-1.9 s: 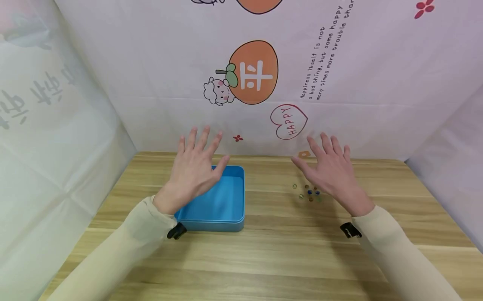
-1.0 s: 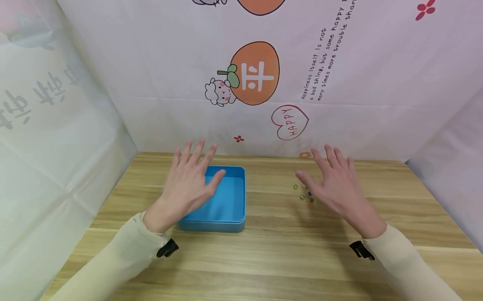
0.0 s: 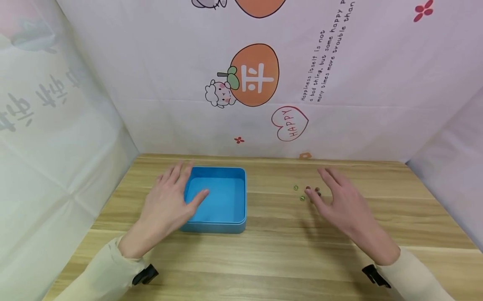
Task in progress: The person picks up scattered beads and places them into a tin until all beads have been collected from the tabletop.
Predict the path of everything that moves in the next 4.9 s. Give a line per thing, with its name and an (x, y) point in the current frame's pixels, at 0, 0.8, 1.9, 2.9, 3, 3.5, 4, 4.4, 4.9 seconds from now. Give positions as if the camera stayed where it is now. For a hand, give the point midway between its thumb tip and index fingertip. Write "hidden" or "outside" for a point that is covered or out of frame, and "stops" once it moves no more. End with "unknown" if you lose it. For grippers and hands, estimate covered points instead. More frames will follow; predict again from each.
left hand: (204, 177) (188, 207) (191, 207) (199, 205) stops
right hand: (317, 180) (323, 200) (331, 200) (329, 196) (330, 196) (330, 198) stops

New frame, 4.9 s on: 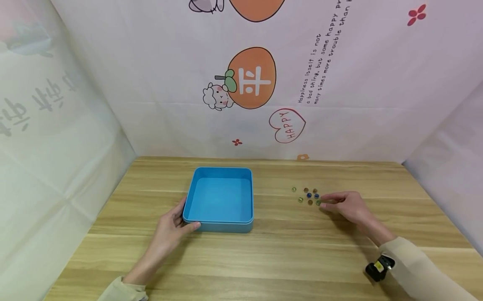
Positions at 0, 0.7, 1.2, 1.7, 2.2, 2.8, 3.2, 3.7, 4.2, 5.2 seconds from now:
green glass bead: (318, 202) (318, 202) (318, 202) (319, 202) (316, 197) (310, 189) (299, 183) (281, 177) (262, 171) (224, 173)
right hand: (325, 202) (323, 203) (322, 203) (324, 203) (321, 198) (314, 190) (304, 182) (286, 178) (266, 172) (229, 175)

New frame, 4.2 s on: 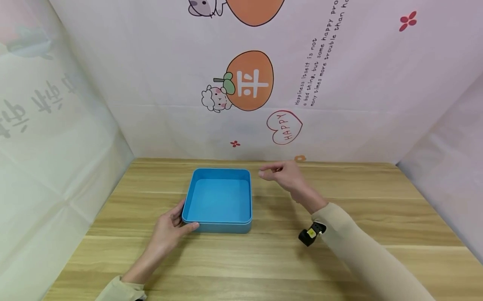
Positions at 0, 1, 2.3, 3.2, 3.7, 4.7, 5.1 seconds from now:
green glass bead: (260, 171) (223, 174) (213, 186) (215, 193) stops
right hand: (264, 173) (228, 176) (218, 186) (235, 178) (271, 182) (315, 192) (319, 196)

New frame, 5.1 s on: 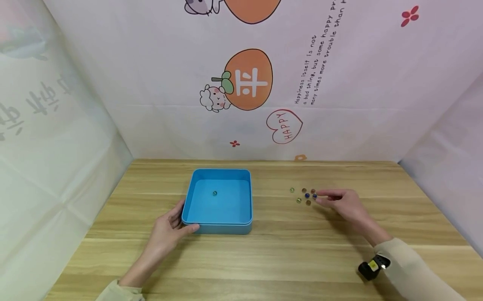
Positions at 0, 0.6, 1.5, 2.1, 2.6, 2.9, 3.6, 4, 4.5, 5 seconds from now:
blue glass bead: (315, 196) (315, 196) (315, 197) (315, 196) (316, 196) (314, 194) (301, 186) (293, 183) (282, 181) (268, 178)
right hand: (320, 196) (322, 196) (320, 197) (320, 197) (321, 197) (319, 194) (306, 187) (299, 184) (288, 182) (273, 180)

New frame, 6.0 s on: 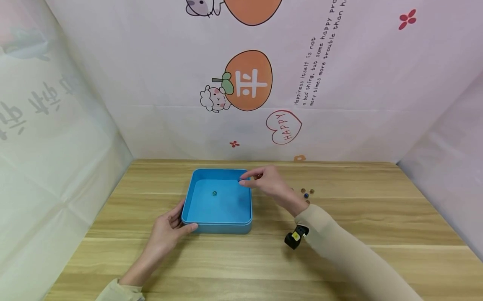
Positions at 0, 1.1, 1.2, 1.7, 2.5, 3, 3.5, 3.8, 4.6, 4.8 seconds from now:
blue glass bead: (239, 181) (214, 188) (213, 188) (210, 191) (210, 195) (216, 203) stops
right hand: (245, 182) (220, 188) (220, 188) (217, 191) (217, 191) (228, 181) (260, 180) (280, 180) (309, 185) (314, 186)

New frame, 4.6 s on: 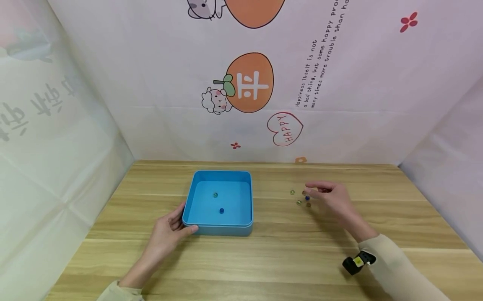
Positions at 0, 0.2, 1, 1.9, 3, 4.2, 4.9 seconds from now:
amber glass bead: (313, 193) (313, 193) (313, 193) (313, 193) (312, 193) (312, 191) (305, 188)
right hand: (311, 187) (315, 188) (321, 190) (319, 191) (316, 194) (317, 191) (310, 188)

